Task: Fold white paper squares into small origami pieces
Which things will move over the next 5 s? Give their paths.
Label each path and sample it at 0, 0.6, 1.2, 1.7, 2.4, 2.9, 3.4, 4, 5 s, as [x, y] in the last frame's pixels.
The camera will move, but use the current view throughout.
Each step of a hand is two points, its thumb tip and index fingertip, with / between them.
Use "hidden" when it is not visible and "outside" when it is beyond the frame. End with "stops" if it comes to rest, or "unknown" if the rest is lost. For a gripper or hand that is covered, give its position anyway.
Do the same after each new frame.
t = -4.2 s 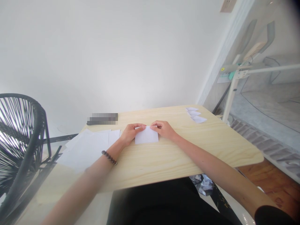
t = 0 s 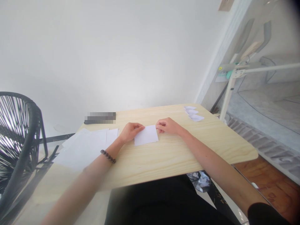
right hand: [159, 127]/[158, 130] [154, 127]/[153, 129] [155, 126]/[154, 129] [159, 127]/[157, 130] [152, 128]/[151, 126] [152, 130]/[145, 128] [152, 130]/[146, 129] stops

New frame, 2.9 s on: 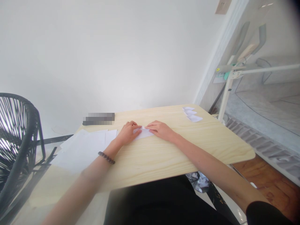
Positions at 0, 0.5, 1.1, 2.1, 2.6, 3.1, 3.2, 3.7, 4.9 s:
white paper square: [144, 133] [144, 133] [144, 133] [144, 133] [144, 133] [143, 133] [143, 133] [144, 133] [143, 139]
right hand: [150, 131]/[144, 128] [151, 131]/[145, 130] [152, 131]/[145, 131] [152, 131]/[145, 132] [152, 132]/[146, 132] [152, 132]/[145, 131] [152, 132]/[145, 131] [152, 132]/[146, 132] [148, 131]/[149, 134]

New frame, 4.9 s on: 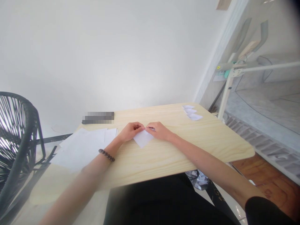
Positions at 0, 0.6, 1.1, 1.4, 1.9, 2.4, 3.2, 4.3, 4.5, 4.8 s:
right hand: [148, 129]/[149, 133] [154, 132]/[157, 136] [149, 132]/[149, 135] [151, 132]/[150, 134] [150, 133]/[150, 135] [150, 133]/[150, 135] [150, 132]/[150, 135] [153, 132]/[153, 134] [155, 131]/[156, 134] [151, 132]/[155, 135]

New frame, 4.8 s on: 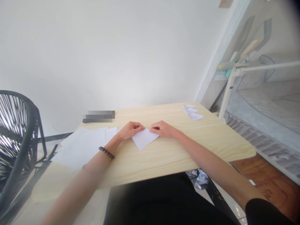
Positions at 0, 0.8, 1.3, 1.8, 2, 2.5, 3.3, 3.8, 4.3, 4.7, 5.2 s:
white paper square: [143, 137] [143, 137] [142, 138] [145, 138] [145, 136] [147, 135] [148, 129] [148, 126] [148, 122] stops
left hand: [145, 129]/[144, 132] [144, 129]/[144, 132] [144, 129]/[144, 132] [143, 129]/[145, 132] [142, 129]/[146, 128] [141, 131]/[146, 129] [141, 131]/[147, 127] [144, 131]/[148, 126] [145, 132]/[148, 127] stops
right hand: [152, 131]/[156, 134] [155, 131]/[157, 134] [153, 131]/[158, 134] [154, 131]/[159, 133] [155, 129]/[159, 132] [156, 127]/[156, 129] [152, 137]/[149, 130] [151, 132]/[149, 131] [153, 126]/[152, 127] [154, 126]/[154, 126] [154, 125]/[155, 128]

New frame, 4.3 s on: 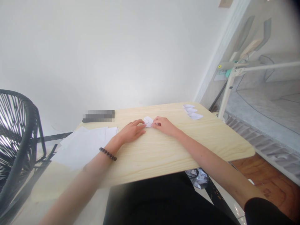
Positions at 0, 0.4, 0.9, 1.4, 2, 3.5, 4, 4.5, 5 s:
left hand: [144, 132]/[148, 127] [145, 132]/[148, 128] [145, 133]/[149, 128] [145, 136]/[149, 132] [146, 134]/[151, 130] [146, 134]/[152, 132] stops

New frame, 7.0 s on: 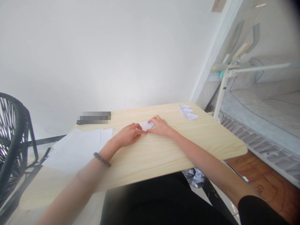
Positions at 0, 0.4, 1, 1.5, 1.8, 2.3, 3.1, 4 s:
left hand: [141, 134]/[148, 134] [141, 135]/[148, 134] [141, 135]/[148, 135] [139, 130]/[140, 123] [139, 130]/[138, 125] [139, 130]/[139, 124] stops
right hand: [148, 131]/[148, 123] [148, 132]/[148, 123] [156, 124]/[150, 120] [148, 129]/[148, 123] stops

